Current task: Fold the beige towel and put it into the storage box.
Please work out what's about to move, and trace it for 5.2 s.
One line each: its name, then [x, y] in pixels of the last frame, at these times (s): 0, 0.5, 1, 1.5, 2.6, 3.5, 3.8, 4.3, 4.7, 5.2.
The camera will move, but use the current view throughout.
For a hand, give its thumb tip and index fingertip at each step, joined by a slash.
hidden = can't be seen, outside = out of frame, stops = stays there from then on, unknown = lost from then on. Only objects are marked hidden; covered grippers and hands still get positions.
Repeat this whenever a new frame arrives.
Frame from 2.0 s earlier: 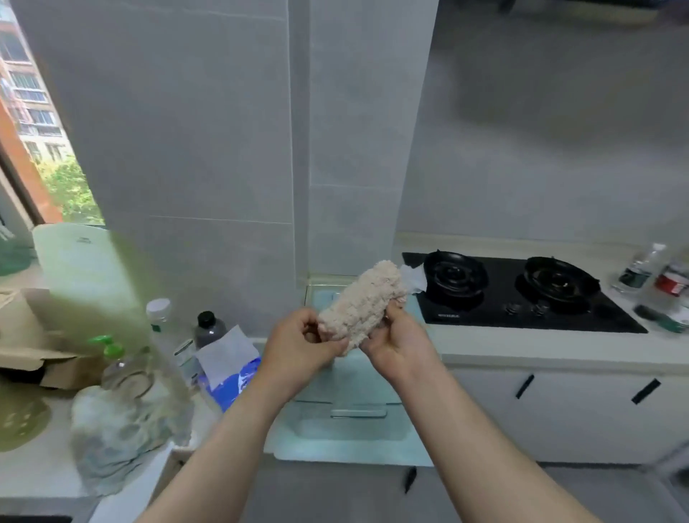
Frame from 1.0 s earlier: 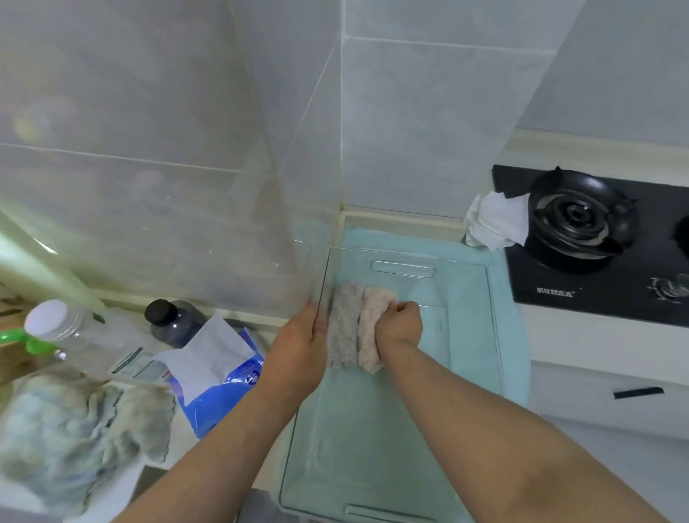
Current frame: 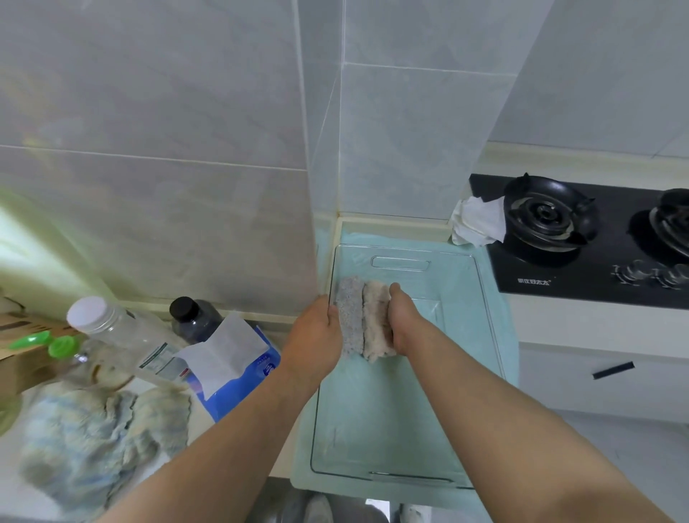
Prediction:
beige towel: [377, 320] [391, 319] [391, 319] [391, 319] hidden hidden hidden hidden hidden hidden
left hand: [329, 303]/[335, 322] [333, 298]/[334, 321] [309, 326]/[325, 311] unknown
right hand: [390, 284]/[366, 307] [430, 295]/[421, 313] [487, 260]/[467, 267] unknown

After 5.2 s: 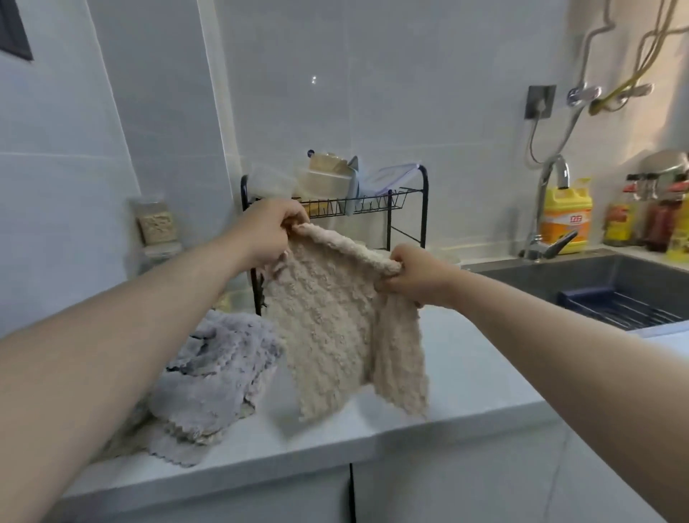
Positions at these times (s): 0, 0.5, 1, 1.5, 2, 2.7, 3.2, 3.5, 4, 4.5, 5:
beige towel: [342, 321] [377, 344] [376, 358] [381, 369] [376, 368] [387, 369] [385, 376] [391, 375] [425, 359] [394, 362] [378, 369]
left hand: [273, 235]/[307, 231] [328, 374]/[350, 380] [366, 385]/[349, 351] [340, 329]/[334, 341] [313, 310]/[319, 310] [307, 361]/[324, 360] [300, 397]/[310, 402] [331, 387]/[327, 352] [340, 360]/[330, 338] [323, 366]/[319, 363] [323, 365]/[322, 359]
right hand: [378, 286]/[389, 278] [439, 363]/[426, 354] [439, 362]/[426, 369] [476, 335]/[453, 340] [413, 303]/[405, 301] [469, 362]/[462, 362] [476, 396]/[472, 399] [464, 358]/[474, 357] [489, 324]/[487, 318] [386, 342]/[387, 335] [370, 345]/[375, 348]

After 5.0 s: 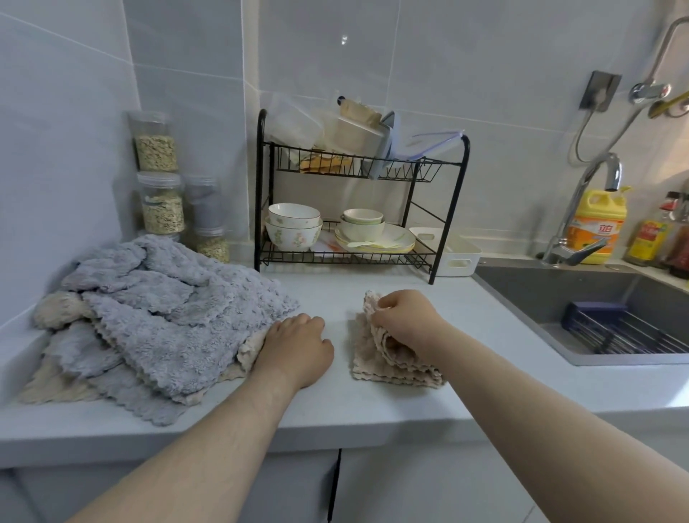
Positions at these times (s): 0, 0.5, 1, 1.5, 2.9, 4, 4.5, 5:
beige towel: [385, 350] [388, 345] [394, 345] [409, 328] [410, 335] [408, 309] [429, 235] outside
left hand: [323, 336]/[321, 330] [330, 327]/[326, 316] [362, 343]/[365, 315] [400, 337]/[405, 320] [376, 342]/[388, 295] [380, 306]/[367, 287] [403, 227]/[392, 208] outside
right hand: [380, 323]/[385, 327] [415, 316]/[413, 316] [427, 342]/[440, 357] [436, 321]/[433, 320] [443, 349]/[437, 307] [442, 323]/[448, 306] [468, 246]/[473, 225] outside

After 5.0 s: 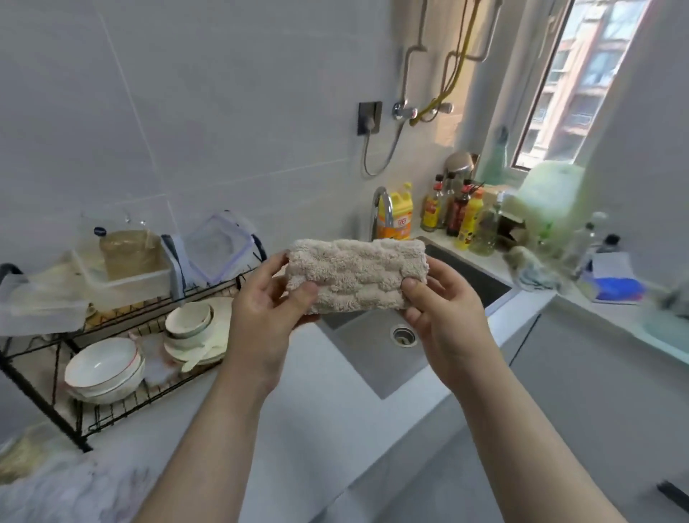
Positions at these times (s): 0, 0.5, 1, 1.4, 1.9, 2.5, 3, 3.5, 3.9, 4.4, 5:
beige towel: [356, 275] outside outside outside outside outside outside outside outside outside hidden
left hand: [321, 290]/[304, 254] [688, 250]/[666, 211] outside outside outside outside outside outside outside outside outside
right hand: [401, 286]/[401, 258] outside outside outside outside outside outside outside outside outside outside

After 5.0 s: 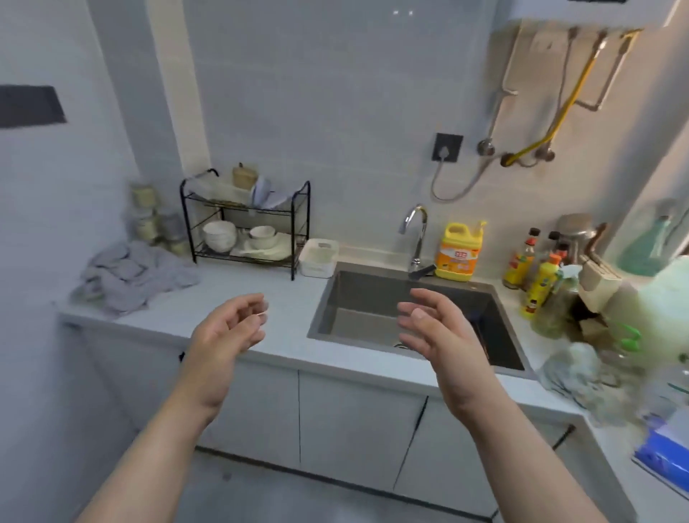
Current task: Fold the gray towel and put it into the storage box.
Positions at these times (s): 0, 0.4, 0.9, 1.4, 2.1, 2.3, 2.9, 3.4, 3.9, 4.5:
gray towel: [138, 273] [138, 273] [138, 273] [142, 264] [117, 255] [116, 250] [132, 225] [236, 246] [243, 314] [247, 325]
left hand: [261, 320]/[264, 300] [51, 290]/[62, 280] [97, 248]/[102, 246] [139, 271]/[142, 266] [111, 196]/[113, 196] [108, 185]/[111, 185] [119, 162]/[121, 160] [199, 235]/[196, 235] [216, 303]/[224, 298] [232, 280]/[237, 275]
right hand: [412, 315]/[406, 290] [200, 281]/[201, 266] [181, 238]/[179, 233] [172, 244]/[172, 244] [114, 242]/[137, 238] [127, 238]/[133, 239] [175, 223]/[167, 223] [262, 257]/[259, 259] [262, 309]/[269, 307] [286, 286]/[290, 287]

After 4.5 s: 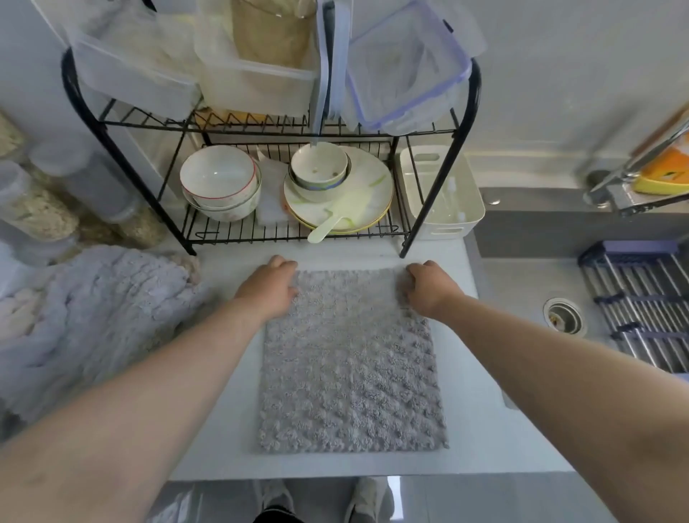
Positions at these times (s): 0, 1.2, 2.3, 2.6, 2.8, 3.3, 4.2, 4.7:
gray towel: [351, 361] [355, 402] [357, 355] [370, 350] [390, 340] [356, 339] [330, 341] [346, 346]
left hand: [294, 286]/[293, 266] [277, 450]/[269, 454] [310, 385]/[286, 323] [322, 379]/[302, 320] [306, 364]/[286, 313] [256, 350]/[236, 314] stops
right hand: [411, 284]/[409, 278] [445, 449]/[445, 446] [422, 347]/[423, 349] [429, 343]/[429, 346] [452, 331]/[454, 329] [372, 319]/[370, 290] [323, 366]/[324, 316] [369, 341]/[395, 328]

